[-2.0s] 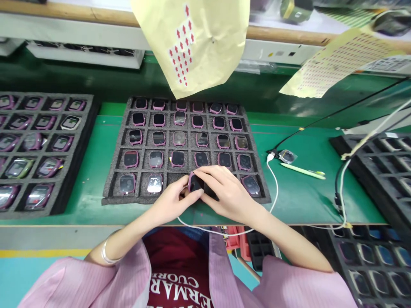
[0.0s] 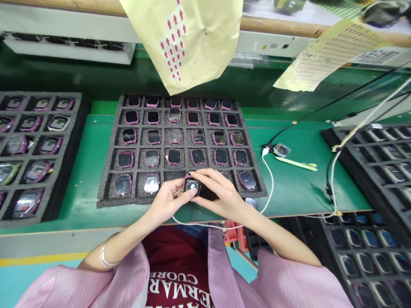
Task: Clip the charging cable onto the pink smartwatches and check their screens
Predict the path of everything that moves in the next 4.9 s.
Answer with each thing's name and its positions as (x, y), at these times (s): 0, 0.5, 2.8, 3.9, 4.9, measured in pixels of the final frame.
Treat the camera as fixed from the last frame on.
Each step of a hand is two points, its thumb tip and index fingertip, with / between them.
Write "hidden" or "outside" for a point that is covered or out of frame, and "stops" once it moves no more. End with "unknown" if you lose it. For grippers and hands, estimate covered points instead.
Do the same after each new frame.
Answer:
black charging clip with white cable: (184, 188) (186, 190) hidden (198, 191) (211, 185)
pink smartwatch: (192, 186) (193, 187) (206, 187) (205, 189) (230, 184)
right hand: (192, 196)/(189, 174) (193, 196)/(190, 176) (207, 195)/(205, 179) (205, 197)/(205, 180) (253, 189)/(237, 172)

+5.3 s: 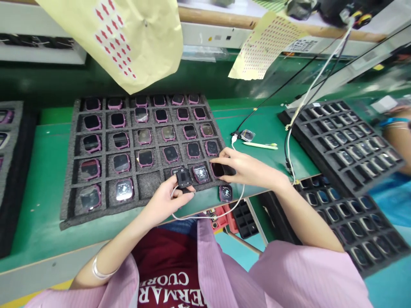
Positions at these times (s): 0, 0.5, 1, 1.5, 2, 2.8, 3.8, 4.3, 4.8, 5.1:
black charging clip with white cable: (184, 178) (178, 181) (174, 185) (175, 186) (175, 185) (174, 188) (176, 189) (184, 183) stops
pink smartwatch: (219, 169) (184, 182) (180, 182) (182, 183) (181, 179) (181, 183) (183, 185) (210, 170) (217, 168) (217, 168)
left hand: (195, 193)/(192, 186) (195, 199)/(192, 183) (194, 186)/(188, 189) (191, 189)/(179, 199) (190, 185)/(182, 196) (193, 187)/(190, 190) (191, 190)/(192, 194) (198, 195)/(196, 190) (195, 193)/(192, 191) (193, 200)/(194, 192)
right hand: (222, 176)/(209, 162) (191, 189)/(180, 170) (186, 189)/(173, 173) (186, 191)/(173, 174) (185, 189)/(176, 171) (184, 193)/(177, 175) (190, 188)/(179, 175) (205, 182)/(203, 164) (226, 202)/(227, 187) (222, 210)/(227, 193)

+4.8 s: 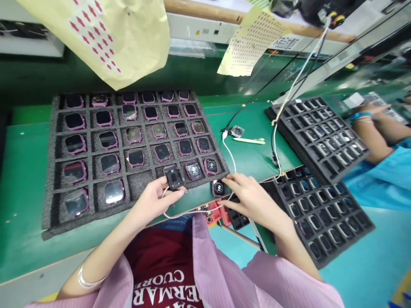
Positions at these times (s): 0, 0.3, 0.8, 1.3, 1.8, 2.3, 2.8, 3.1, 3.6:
black charging clip with white cable: (173, 177) (175, 179) (167, 184) (169, 181) (168, 183) (167, 190) (167, 201) (166, 200) (172, 183)
pink smartwatch: (218, 187) (222, 193) (174, 181) (178, 179) (176, 180) (174, 186) (175, 198) (175, 198) (183, 179)
left hand: (188, 189)/(185, 187) (186, 197)/(187, 188) (186, 195)/(183, 189) (186, 190)/(185, 187) (184, 187)/(184, 187) (180, 190)/(181, 198) (180, 205)/(183, 212) (180, 204)/(180, 210) (186, 203)/(182, 194)
right hand: (219, 196)/(219, 182) (215, 204)/(219, 187) (168, 191)/(170, 174) (176, 191)/(174, 174) (174, 191)/(172, 174) (179, 196)/(173, 176) (185, 205)/(172, 185) (184, 201)/(171, 183) (179, 194)/(178, 169)

